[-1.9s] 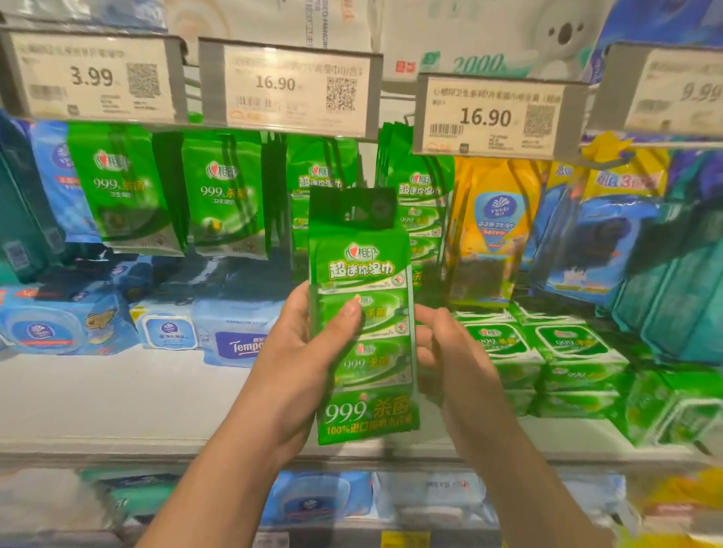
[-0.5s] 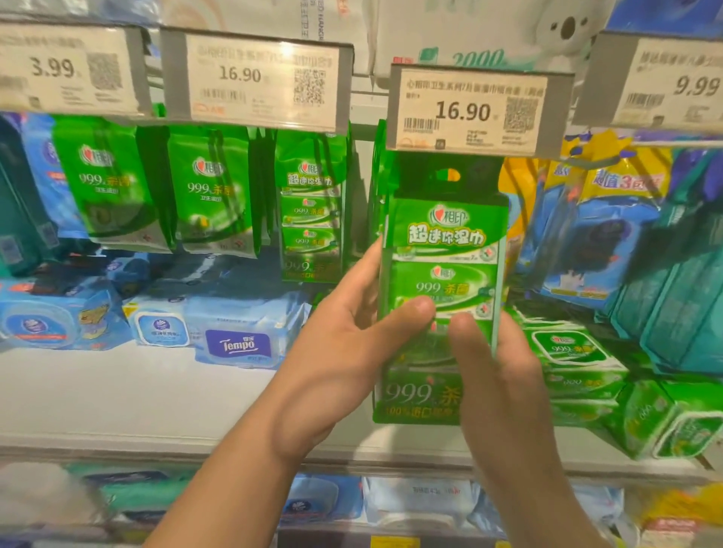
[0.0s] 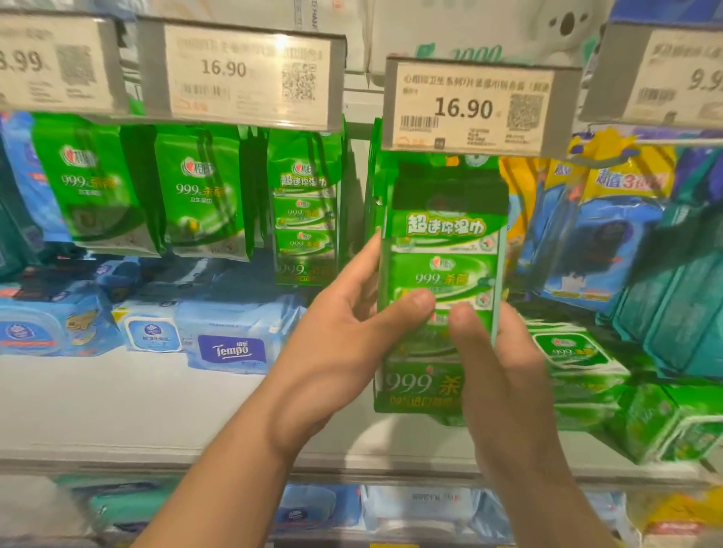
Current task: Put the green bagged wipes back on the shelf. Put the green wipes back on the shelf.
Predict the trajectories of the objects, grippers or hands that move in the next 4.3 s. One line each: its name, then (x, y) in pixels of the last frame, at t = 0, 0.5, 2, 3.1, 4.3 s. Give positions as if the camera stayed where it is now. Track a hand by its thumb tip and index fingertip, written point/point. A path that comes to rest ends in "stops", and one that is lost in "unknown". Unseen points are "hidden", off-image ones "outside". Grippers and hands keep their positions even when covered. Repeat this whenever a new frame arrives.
green mini wipes multipack bag: (441, 288) (427, 252) (397, 255) hidden hidden
left hand: (432, 301)/(418, 239) (405, 306)/(400, 285) (233, 482)/(164, 432) unknown
right hand: (468, 311)/(445, 287) (418, 286)/(426, 287) (259, 467)/(286, 430) unknown

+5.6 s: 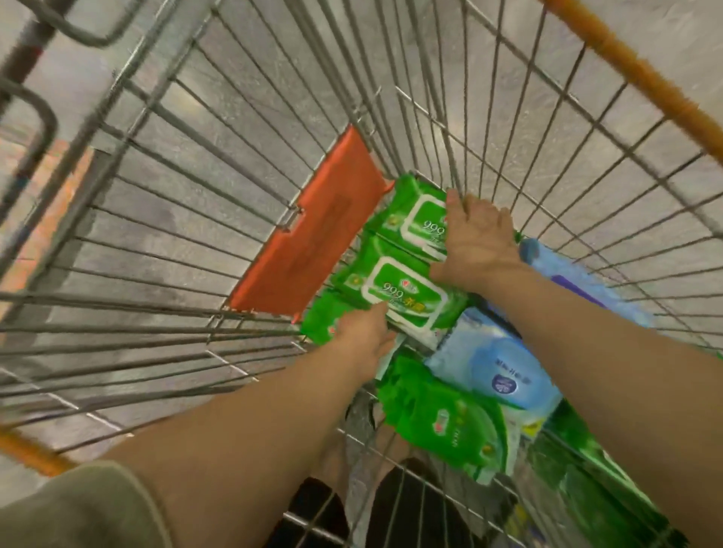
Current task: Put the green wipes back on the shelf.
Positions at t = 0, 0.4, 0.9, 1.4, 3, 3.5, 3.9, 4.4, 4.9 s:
large green lidded wipes pack: (435, 223) (424, 223) (392, 257) (399, 292) hidden hidden hidden hidden hidden
large green lidded wipes pack: (403, 294) (399, 295) (391, 314) hidden hidden hidden hidden hidden hidden
left hand: (386, 305)/(388, 315) (386, 306)/(395, 315) (355, 277)/(394, 274) (334, 280)/(391, 269) unknown
right hand: (425, 272)/(453, 187) (420, 274)/(439, 177) (395, 312)/(415, 205) (387, 289)/(394, 271) unknown

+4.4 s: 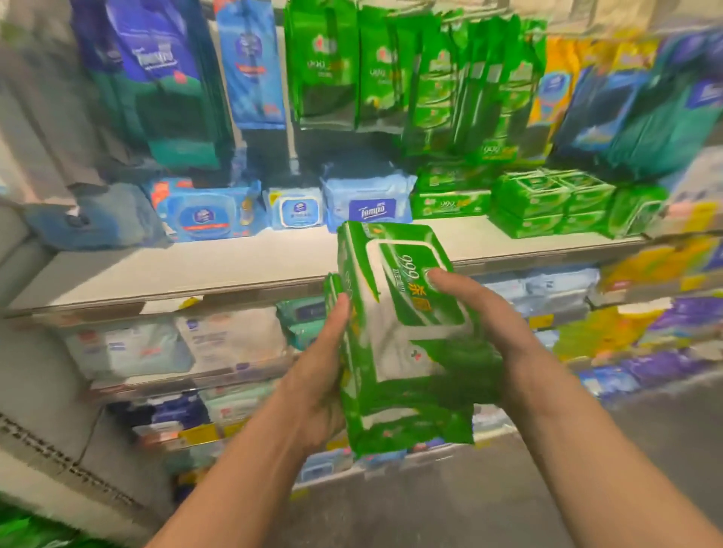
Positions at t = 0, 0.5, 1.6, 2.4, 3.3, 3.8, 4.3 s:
large green lidded wipes pack: (416, 311) (444, 194) (481, 213) (468, 204) (470, 204) (513, 185) (513, 185)
large green lidded wipes pack: (395, 424) (420, 288) (432, 225) (428, 212) (451, 200) (454, 193) (479, 190)
left hand: (352, 295)/(407, 312) (403, 204)/(439, 218) (428, 205)/(424, 206) (419, 192)/(417, 190) (442, 185)/(452, 176) (458, 181)/(443, 181) (472, 193)/(432, 185)
right hand: (424, 275)/(412, 306) (432, 171)/(439, 166) (470, 232)/(447, 190) (469, 233)/(434, 194) (462, 211)/(457, 189) (499, 186)/(462, 202) (505, 186)/(499, 188)

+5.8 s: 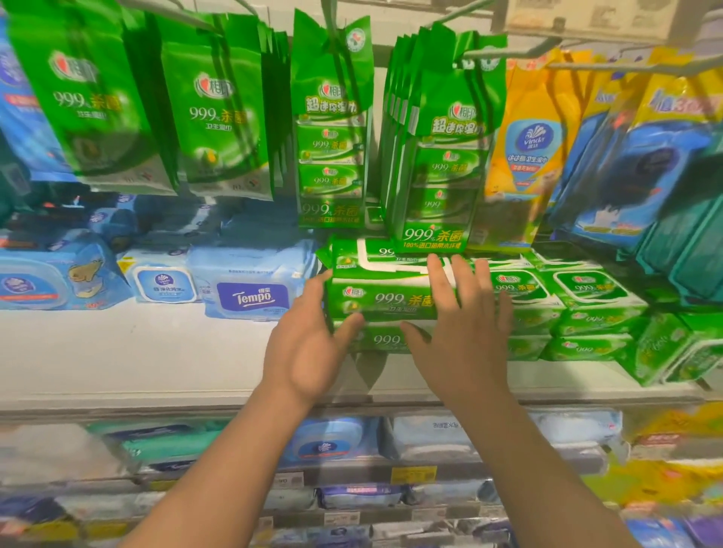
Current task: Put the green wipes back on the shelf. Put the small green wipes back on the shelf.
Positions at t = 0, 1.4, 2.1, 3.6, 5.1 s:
right hand: (402, 324)/(435, 259) outside unknown

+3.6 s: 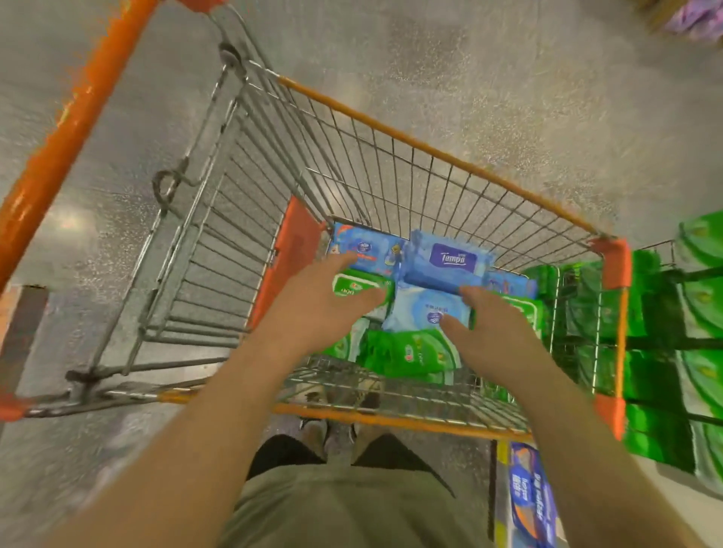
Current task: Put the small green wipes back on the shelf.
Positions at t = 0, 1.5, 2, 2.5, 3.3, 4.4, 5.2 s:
bunch of small green wipes pouches: (409, 353) (400, 359) (401, 357) (409, 357) (492, 220) (710, 518) (346, 273)
small green wipes pouch: hidden hidden hidden hidden (475, 369) hidden (401, 356)
small green wipes pouch: hidden hidden hidden hidden (505, 221) outside (351, 274)
left hand: (384, 290)/(358, 252) (375, 339)/(399, 340) (377, 342)/(400, 339) (388, 328)/(410, 334) (534, 207)/(515, 208) outside (361, 262)/(360, 259)
right hand: (440, 316)/(460, 285) (395, 376)/(395, 354) (407, 371)/(410, 356) (410, 372)/(405, 358) (530, 185)/(486, 201) outside (410, 371)/(418, 360)

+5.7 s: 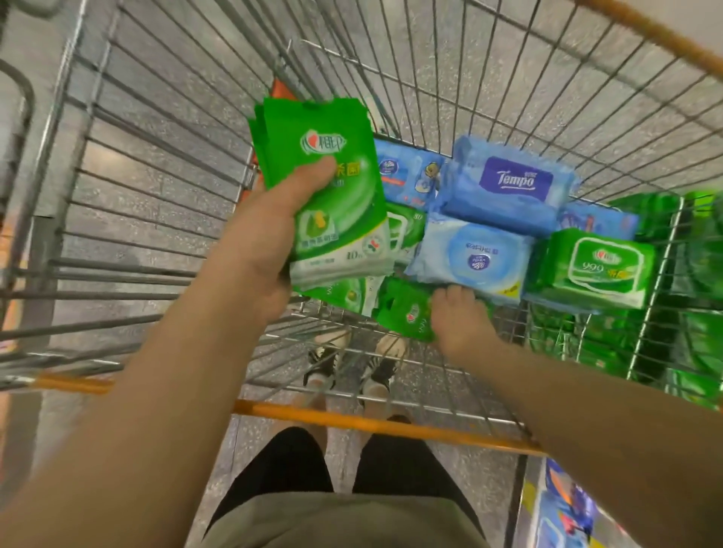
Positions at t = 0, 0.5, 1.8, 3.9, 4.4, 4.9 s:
bunch of small green wipes pouches: (322, 192) (336, 201) hidden hidden hidden hidden
small green wipes pouch: (420, 312) (441, 286) hidden hidden hidden hidden
small green wipes pouch: (328, 192) (344, 202) hidden hidden hidden hidden
left hand: (340, 172)/(348, 175) (359, 181)/(364, 174) unknown
right hand: (450, 324)/(445, 301) (436, 316)/(448, 289) unknown

